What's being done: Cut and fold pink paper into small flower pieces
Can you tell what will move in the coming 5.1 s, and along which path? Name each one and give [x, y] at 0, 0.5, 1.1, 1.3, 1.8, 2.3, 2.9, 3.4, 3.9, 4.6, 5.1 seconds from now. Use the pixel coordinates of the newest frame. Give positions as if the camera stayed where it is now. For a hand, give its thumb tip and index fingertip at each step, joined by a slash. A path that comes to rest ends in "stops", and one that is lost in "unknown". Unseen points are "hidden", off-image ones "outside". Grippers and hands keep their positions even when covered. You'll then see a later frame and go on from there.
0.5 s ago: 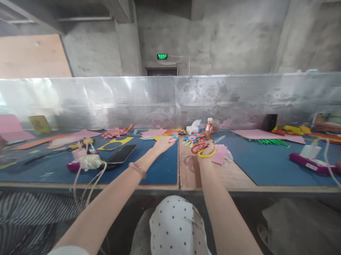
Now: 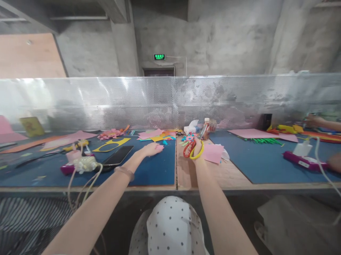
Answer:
scissors with yellow and red handles: [192, 143] [183, 140] [181, 148] [180, 148] [178, 148] [177, 148] [177, 148] [175, 151] stops
larger pink paper sheet: [213, 153] [213, 153] [213, 153] [213, 153] [213, 153] [213, 153] [213, 153] [213, 153] [205, 150] stops

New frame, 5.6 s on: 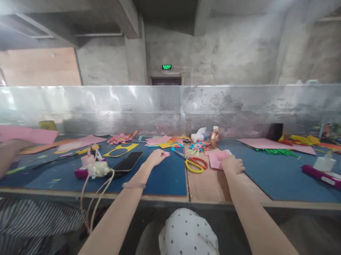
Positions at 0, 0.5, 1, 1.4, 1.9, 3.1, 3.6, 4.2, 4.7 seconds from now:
larger pink paper sheet: [211, 154] [204, 147] [194, 148] [186, 157] stops
left hand: [166, 155]/[166, 157] [167, 152]/[168, 155] [183, 152]/[187, 155] [180, 154]/[181, 155] [178, 152]/[182, 156] [183, 157]/[180, 159] stops

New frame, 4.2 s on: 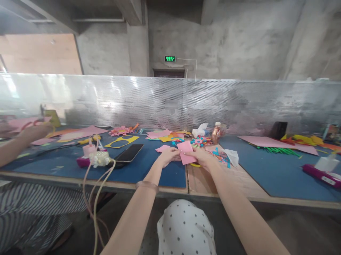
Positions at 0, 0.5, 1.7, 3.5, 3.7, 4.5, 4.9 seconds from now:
larger pink paper sheet: [186, 152] [186, 152] [180, 148] [182, 149] [182, 149] stops
left hand: [183, 151]/[181, 153] [183, 151]/[181, 153] [174, 145]/[175, 146] [176, 145]/[178, 146] [176, 145]/[177, 147] [179, 147]/[179, 150] [179, 147]/[180, 148]
right hand: [184, 154]/[182, 148] [184, 153]/[183, 149] [180, 157]/[178, 152] [182, 148]/[181, 149] [183, 147]/[182, 148] unknown

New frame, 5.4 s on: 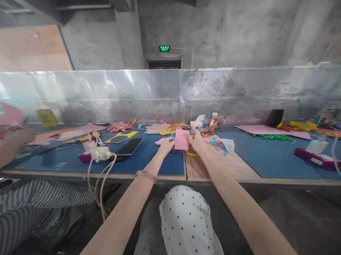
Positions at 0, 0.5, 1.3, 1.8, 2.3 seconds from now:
scissors with yellow and red handles: [191, 151] [191, 151] [191, 151] [186, 145] [187, 145]
larger pink paper sheet: [182, 140] [178, 137] [182, 133] [175, 129] [178, 130]
left hand: [178, 139]/[178, 142] [178, 138]/[174, 141] [176, 139]/[175, 137] [169, 136]/[169, 136] [172, 135]/[172, 136]
right hand: [187, 133]/[190, 129] [175, 145]/[178, 131] [191, 133]/[190, 134] [190, 142]/[194, 139] [189, 144]/[193, 145]

